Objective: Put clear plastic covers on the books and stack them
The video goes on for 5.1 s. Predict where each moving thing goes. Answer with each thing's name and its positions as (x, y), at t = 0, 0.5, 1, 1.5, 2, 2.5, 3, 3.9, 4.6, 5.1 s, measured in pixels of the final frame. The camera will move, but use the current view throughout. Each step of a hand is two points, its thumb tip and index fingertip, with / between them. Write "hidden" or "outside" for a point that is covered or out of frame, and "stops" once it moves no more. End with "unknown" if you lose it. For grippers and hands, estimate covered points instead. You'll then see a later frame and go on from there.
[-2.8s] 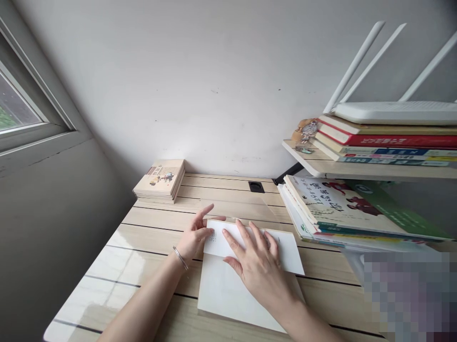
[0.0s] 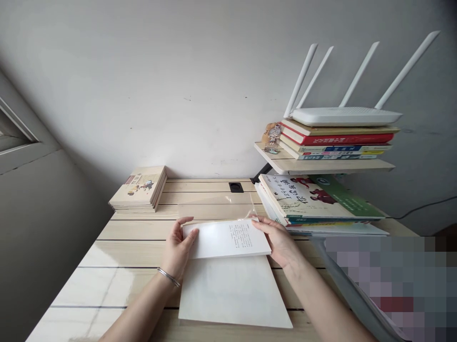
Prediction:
beige illustrated paperback book: (230, 266) (230, 267) (230, 267) (229, 266) (220, 264) (221, 262) (221, 262) stops
left hand: (198, 228)/(192, 220) (198, 229)/(192, 221) (197, 230)/(192, 221) (199, 227)/(191, 222) (194, 217)/(186, 217) (194, 222)/(191, 223) (193, 220)/(192, 221) (192, 224)/(193, 220) (190, 220)/(191, 228) (192, 223)/(191, 224)
right hand: (252, 221)/(250, 218) (250, 221)/(251, 226) (250, 222)/(250, 225) (252, 218)/(253, 227) (248, 220)/(249, 228) (252, 221)/(253, 230) (249, 223)/(253, 233) (250, 221)/(253, 233) (251, 219)/(257, 233) (252, 219)/(258, 231)

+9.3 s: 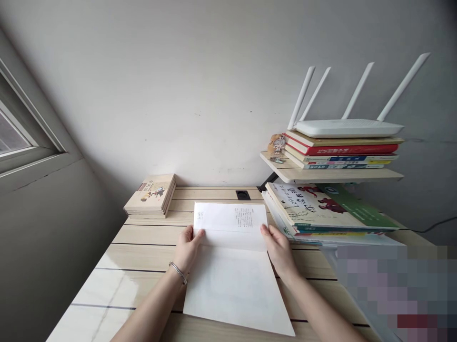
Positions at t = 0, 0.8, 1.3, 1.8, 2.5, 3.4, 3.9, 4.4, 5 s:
beige illustrated paperback book: (233, 257) (234, 255) (235, 255) (235, 254) (236, 281) (236, 282) (236, 282) (230, 269) (226, 250)
clear plastic book cover: (231, 211) (231, 213) (232, 213) (232, 216) (236, 274) (234, 270) (236, 275) (230, 269) (226, 250)
left hand: (203, 228)/(203, 231) (200, 226)/(199, 234) (203, 228)/(200, 233) (205, 231)/(201, 228) (190, 261)/(206, 257) outside/(234, 295) (222, 275)/(220, 250) (219, 250)/(212, 247) (210, 243)/(199, 233)
right hand: (261, 227)/(266, 239) (262, 227)/(268, 241) (262, 228)/(262, 238) (260, 227)/(259, 233) (278, 273)/(260, 275) (266, 336)/(245, 299) (264, 285)/(273, 264) (271, 250)/(273, 237) (242, 244)/(238, 236)

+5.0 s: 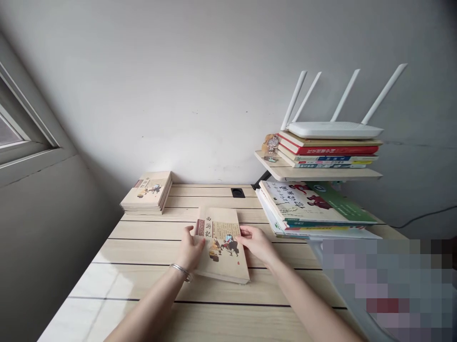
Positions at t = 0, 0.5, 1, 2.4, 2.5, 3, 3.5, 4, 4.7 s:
beige illustrated paperback book: (221, 244) (223, 230) (223, 217) (223, 230) (224, 231) (222, 228) (217, 236) (215, 238) (213, 239)
clear plastic book cover: (221, 244) (223, 230) (223, 217) (223, 230) (224, 231) (222, 228) (215, 236) (212, 238) (210, 239)
left hand: (206, 238)/(195, 228) (206, 235)/(193, 217) (205, 218)/(204, 220) (202, 220)/(197, 218) (203, 224)/(199, 218) (237, 268)/(233, 236) (233, 221)/(220, 218) (232, 221)/(215, 209) (226, 231)/(215, 211)
right hand: (236, 238)/(233, 231) (244, 222)/(238, 221) (245, 217)/(238, 205) unknown

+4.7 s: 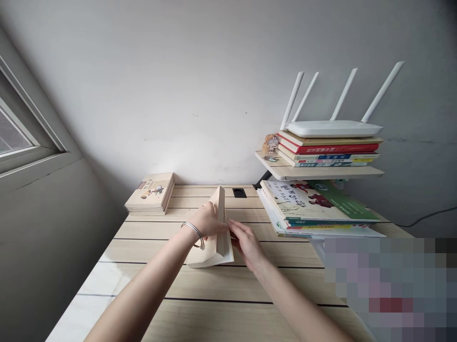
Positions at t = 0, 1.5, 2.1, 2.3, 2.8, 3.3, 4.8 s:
beige illustrated paperback book: (215, 237) (229, 247) (229, 247) (228, 248) (227, 251) (224, 264) (228, 265)
clear plastic book cover: (212, 237) hidden hidden hidden (217, 200) (225, 210) (227, 213)
left hand: (227, 229)/(216, 211) (254, 308)/(259, 298) (209, 236)/(211, 224) (192, 211)/(194, 212) (197, 213)/(198, 215) (196, 208)/(202, 210) (196, 209)/(202, 209)
right hand: (228, 222)/(221, 219) (228, 198)/(221, 199) (223, 201)/(220, 194) (223, 200)/(221, 193) (218, 216)/(217, 199) (211, 252)/(211, 228) (210, 257)/(205, 240)

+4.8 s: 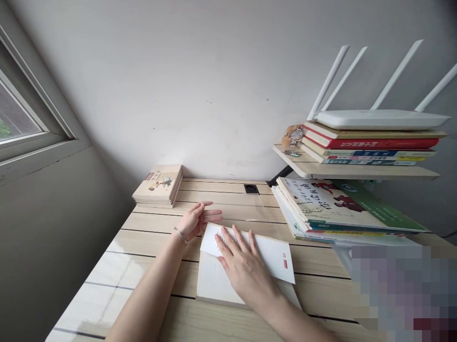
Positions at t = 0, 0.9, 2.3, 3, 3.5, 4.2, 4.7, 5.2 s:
beige illustrated paperback book: (239, 266) (239, 264) (245, 261) (243, 258) stops
left hand: (205, 204)/(211, 204) (218, 221)/(214, 209) (220, 222)/(211, 205) (223, 225)/(210, 209) (223, 219)/(211, 211) stops
right hand: (219, 255)/(215, 237) (221, 250)/(216, 232) (260, 227)/(262, 226) (263, 219)/(264, 226) (266, 219)/(274, 224) (266, 222)/(265, 216) (265, 225)/(267, 219) (265, 223)/(268, 219)

